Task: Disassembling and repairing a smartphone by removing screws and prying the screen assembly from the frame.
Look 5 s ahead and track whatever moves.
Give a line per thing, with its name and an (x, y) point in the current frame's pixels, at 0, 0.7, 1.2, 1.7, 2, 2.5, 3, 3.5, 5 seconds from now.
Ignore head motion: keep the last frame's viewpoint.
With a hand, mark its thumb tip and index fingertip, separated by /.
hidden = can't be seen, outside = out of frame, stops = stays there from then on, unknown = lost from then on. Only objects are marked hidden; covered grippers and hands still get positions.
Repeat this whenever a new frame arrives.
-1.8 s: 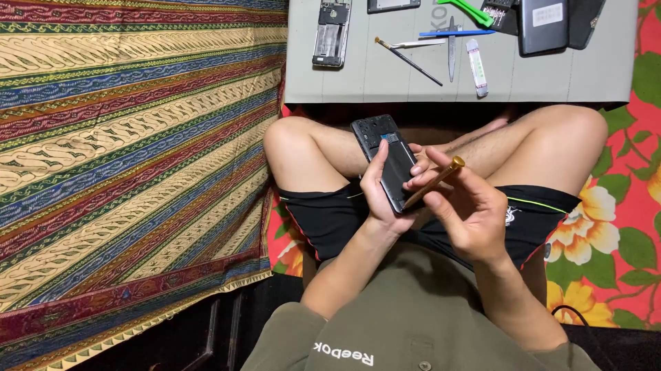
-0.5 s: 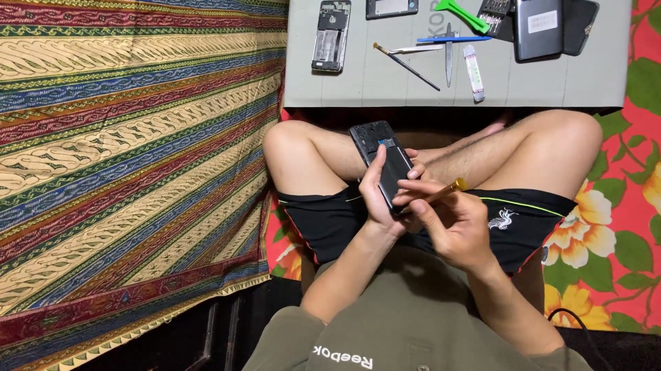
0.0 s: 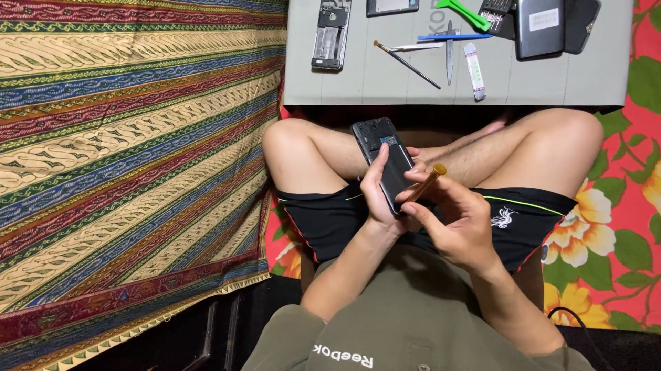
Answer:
black smartphone with open back: (386, 165) (384, 164) (398, 170) (401, 185) (402, 186) (408, 190) (412, 190) (413, 189) (423, 196)
gold precision screwdriver: (421, 189) (425, 186) (475, 173) (481, 176) (478, 179) (453, 190) (440, 190) (444, 188) (464, 199)
left hand: (380, 146)/(412, 147) (376, 144)/(411, 145) (381, 153)/(432, 153) (354, 164)/(440, 174) (361, 164)/(440, 173) (371, 168)/(442, 183) (374, 175)/(419, 164) (375, 174)/(409, 165) (417, 186)/(451, 190)
right hand: (405, 207)/(410, 174) (416, 202)/(415, 163) (459, 176)/(467, 160) (465, 187)/(481, 167) (471, 186)/(475, 169) (450, 200)/(462, 186) (428, 198)/(443, 191) (431, 192)/(446, 188) (435, 194)/(444, 189)

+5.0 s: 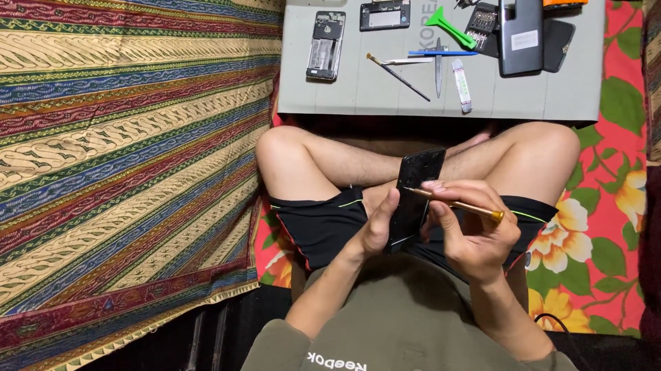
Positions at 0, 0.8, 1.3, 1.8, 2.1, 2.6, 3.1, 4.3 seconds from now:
black smartphone with open back: (413, 201) (414, 204) (405, 201) (404, 200) (405, 199) (394, 193) (387, 192) (379, 192)
gold precision screwdriver: (454, 203) (463, 206) (483, 197) (486, 193) (494, 190) (501, 185) (500, 182) (480, 177)
left hand: (408, 191)/(440, 195) (386, 188)/(437, 197) (366, 174)/(438, 197) (367, 172)/(439, 192) (369, 172)/(436, 188) (358, 171)/(437, 176) (348, 178)/(428, 168) (339, 169)/(416, 167)
right hand: (427, 198)/(435, 194) (435, 204)/(441, 203) (461, 194)/(470, 190) (466, 189)/(473, 187) (474, 188)/(487, 181) (481, 183)/(495, 174) (477, 180)/(490, 171) (449, 176)/(463, 173)

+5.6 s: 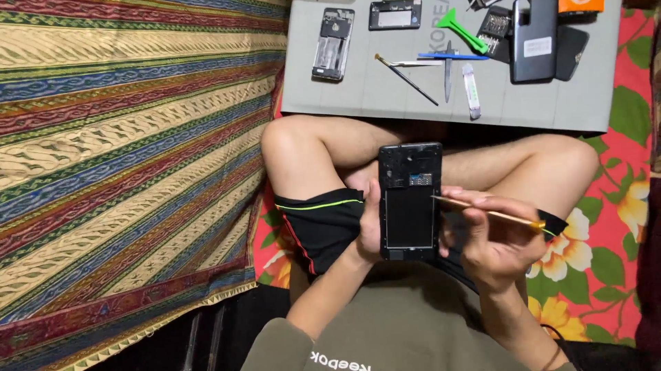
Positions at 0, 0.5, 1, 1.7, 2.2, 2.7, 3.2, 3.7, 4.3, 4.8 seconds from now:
left hand: (370, 178)/(450, 189) (368, 180)/(457, 189) (373, 193)/(454, 189) (371, 183)/(445, 186) (373, 192)/(438, 179) (371, 183)/(449, 188) stops
right hand: (465, 210)/(484, 204) (472, 213)/(493, 211) (459, 214)/(483, 215) (443, 203)/(454, 198) (448, 202)/(460, 204) (458, 208)/(472, 187) (451, 208)/(466, 202) (448, 206)/(454, 206) (454, 208)/(464, 202) (458, 207)/(469, 199)

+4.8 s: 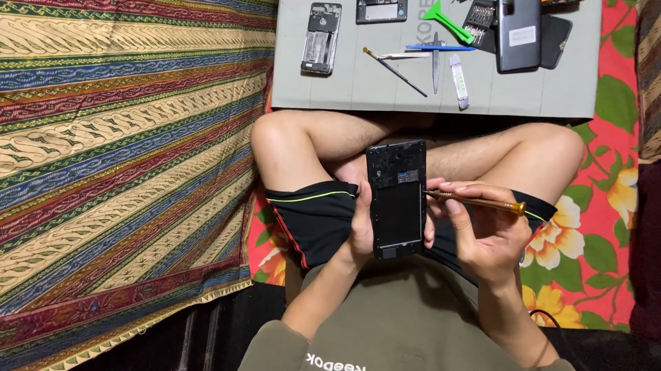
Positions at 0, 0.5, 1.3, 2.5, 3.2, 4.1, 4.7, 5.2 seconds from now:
gold precision screwdriver: (474, 200) (469, 214) (461, 216) (475, 215) (474, 216) (465, 217) (473, 218) (466, 222)
left hand: (360, 180)/(438, 179) (353, 176)/(436, 175) (353, 184)/(428, 168) (350, 168)/(434, 171) (352, 169)/(436, 174) (359, 175)/(431, 175) (352, 162)/(428, 168) (348, 169)/(427, 170)
right hand: (448, 201)/(459, 194) (442, 213)/(453, 211) (433, 209)/(444, 210) (449, 217)/(453, 210) (445, 215)/(455, 209) (439, 211)/(443, 210) (442, 222)/(457, 215) (437, 226)/(453, 218)

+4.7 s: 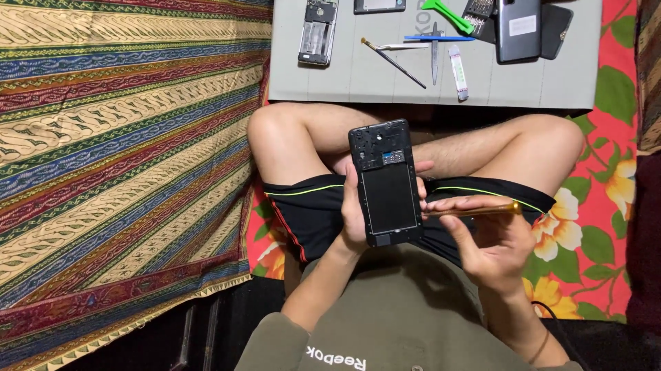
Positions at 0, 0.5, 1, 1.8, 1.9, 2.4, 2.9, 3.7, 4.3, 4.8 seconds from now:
black smartphone with open back: (386, 183) (386, 184) (387, 185) (393, 189) (391, 190) (383, 186) (387, 184) (379, 185) (387, 190) (409, 189)
gold precision screwdriver: (471, 211) (464, 215) (453, 217) (461, 219) (464, 225) (455, 221) (453, 223) (452, 226) (439, 230) (433, 228)
left hand: (349, 156)/(426, 162) (345, 163)/(425, 163) (349, 166)/(418, 162) (357, 163)/(430, 170) (350, 166)/(423, 169) (344, 174)/(412, 161) (350, 161)/(416, 164) (338, 177)/(407, 157) (357, 202)/(411, 169) (383, 217)/(418, 205)
right hand: (440, 216)/(454, 208) (434, 219)/(451, 211) (426, 215)/(436, 212) (435, 226)/(440, 219) (432, 226)/(439, 221) (426, 215)/(429, 215) (430, 220)/(420, 220) (431, 228)/(433, 223) (433, 229)/(426, 221) (422, 225)/(415, 222)

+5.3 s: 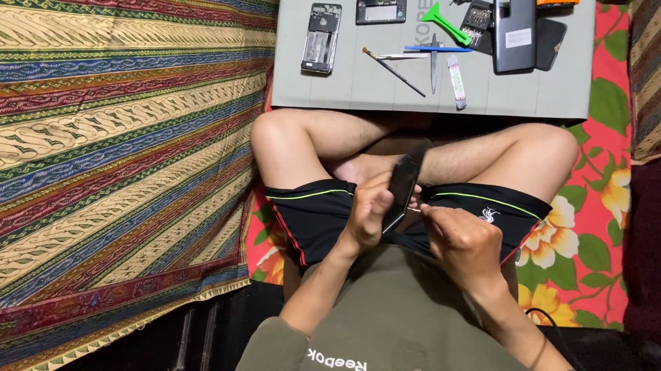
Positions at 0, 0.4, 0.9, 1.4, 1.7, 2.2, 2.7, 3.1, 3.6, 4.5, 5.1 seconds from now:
black smartphone with open back: (403, 190) (376, 180) (387, 189) (403, 207) (409, 213) (408, 214) (407, 213) (408, 213) (408, 213) (404, 216) (409, 218)
gold precision screwdriver: (434, 216) (448, 213) (482, 238) (473, 225) (491, 215) (507, 212) (494, 219) (488, 229) (485, 221) (501, 202) (493, 206)
left hand: (387, 193)/(418, 200) (335, 161)/(403, 156) (343, 165)/(416, 166) (360, 188)/(438, 185) (384, 195)/(448, 196) (389, 204)/(441, 199) (390, 217)/(437, 201) (394, 223)/(435, 204) (402, 233)/(434, 194) (390, 217)/(439, 202) (397, 226)/(432, 202)
right hand: (430, 211)/(423, 217) (437, 214)/(428, 206) (469, 246)/(470, 226) (458, 232)/(451, 215) (473, 216)/(469, 203) (493, 207)/(485, 203) (468, 214)/(469, 209) (459, 219)/(463, 212) (457, 210)/(468, 208) (475, 202)/(494, 195) (463, 199)/(482, 196)

